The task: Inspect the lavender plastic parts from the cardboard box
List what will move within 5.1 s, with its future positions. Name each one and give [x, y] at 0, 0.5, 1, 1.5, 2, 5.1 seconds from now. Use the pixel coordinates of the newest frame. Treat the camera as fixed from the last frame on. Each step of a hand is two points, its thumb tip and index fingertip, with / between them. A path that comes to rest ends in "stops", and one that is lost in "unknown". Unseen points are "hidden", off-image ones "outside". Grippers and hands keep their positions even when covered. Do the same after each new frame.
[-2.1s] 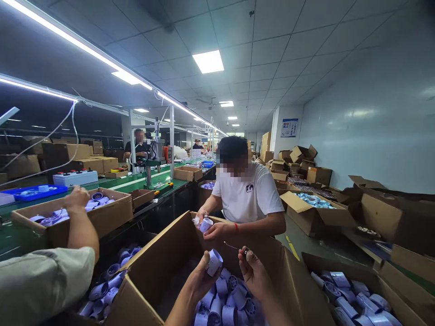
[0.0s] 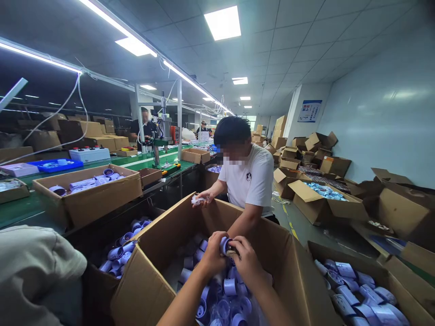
lavender plastic cylindrical housing: [225, 245] [229, 250] [230, 245] [229, 252] [230, 255] hidden
left hand: [223, 258]/[230, 240] [227, 263]/[231, 243] [234, 258]/[235, 235] [234, 263]/[238, 246] [233, 268]/[239, 253] unknown
right hand: [233, 252]/[227, 248] [232, 253]/[223, 249] [232, 244]/[229, 243] [234, 252]/[225, 251] [233, 255]/[234, 247] [217, 319]/[223, 307]

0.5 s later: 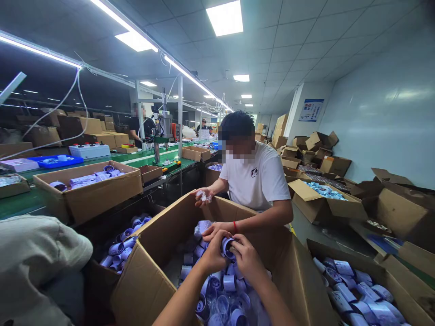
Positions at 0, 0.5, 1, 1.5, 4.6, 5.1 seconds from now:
left hand: [226, 259]/[231, 240] [233, 255]/[235, 232] [233, 260]/[238, 243] [232, 264]/[238, 250] unknown
right hand: [232, 249]/[223, 246] [232, 241]/[229, 240] [233, 248]/[225, 248] [232, 252]/[234, 244] [216, 313]/[222, 302] [217, 309]/[218, 296]

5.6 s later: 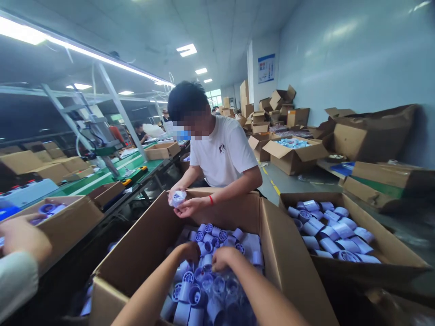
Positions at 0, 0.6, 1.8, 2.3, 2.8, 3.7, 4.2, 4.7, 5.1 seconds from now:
lavender plastic cylindrical housing: hidden hidden [206, 238] [205, 240] [205, 242] [204, 245] [199, 243] [195, 240] [192, 233]
small wired component: hidden [204, 238] [215, 230] [278, 274] [274, 304] outside [260, 290] [230, 255] [217, 240]
left hand: [205, 255]/[203, 254] [206, 238]/[203, 233] [206, 236]/[209, 234] unknown
right hand: [214, 275]/[215, 271] [203, 249]/[204, 252] [215, 228]/[213, 234] [286, 283]/[274, 271] [285, 322]/[270, 293] outside outside [201, 245]/[193, 234] [214, 244]/[214, 234]

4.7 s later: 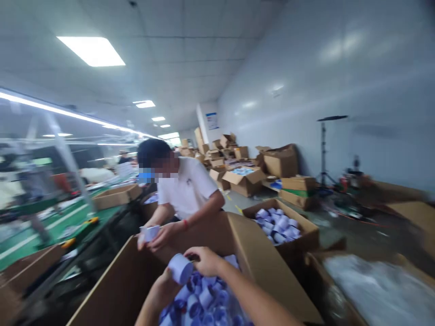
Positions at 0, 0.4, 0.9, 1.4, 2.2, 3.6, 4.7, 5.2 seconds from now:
lavender plastic cylindrical housing: [180, 268] [175, 265] [173, 265] [171, 264] [178, 263] [195, 267] [194, 269] [200, 272]
small wired component: [214, 261] [201, 260] [208, 261] [200, 261] [200, 275] hidden hidden hidden
left hand: [169, 269]/[177, 264] [168, 259]/[175, 261] [166, 258]/[173, 261] [165, 259]/[168, 255] [171, 255]/[179, 250] [191, 259]/[197, 257] [189, 255]/[197, 270] [195, 257]/[202, 270]
right hand: [188, 268]/[178, 262] [199, 264]/[197, 257] [202, 262]/[201, 258] [198, 268]/[197, 261] [198, 282]/[190, 275] [203, 270]/[195, 270] [199, 270]/[193, 271] [204, 275]/[197, 264]

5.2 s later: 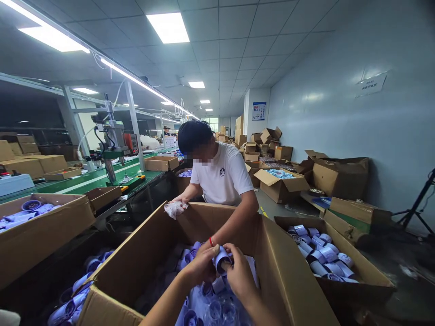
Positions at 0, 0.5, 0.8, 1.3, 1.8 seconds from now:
lavender plastic cylindrical housing: [222, 259] [222, 265] [227, 248] [228, 247] [227, 254]
left hand: [221, 243]/[224, 257] [221, 246]/[227, 258] [227, 256]/[223, 238] [229, 260]/[227, 240] [229, 267]/[231, 251]
right hand: [225, 263]/[220, 250] [222, 265]/[218, 244] [226, 248]/[226, 234] [227, 249]/[227, 237] [228, 260]/[225, 252]

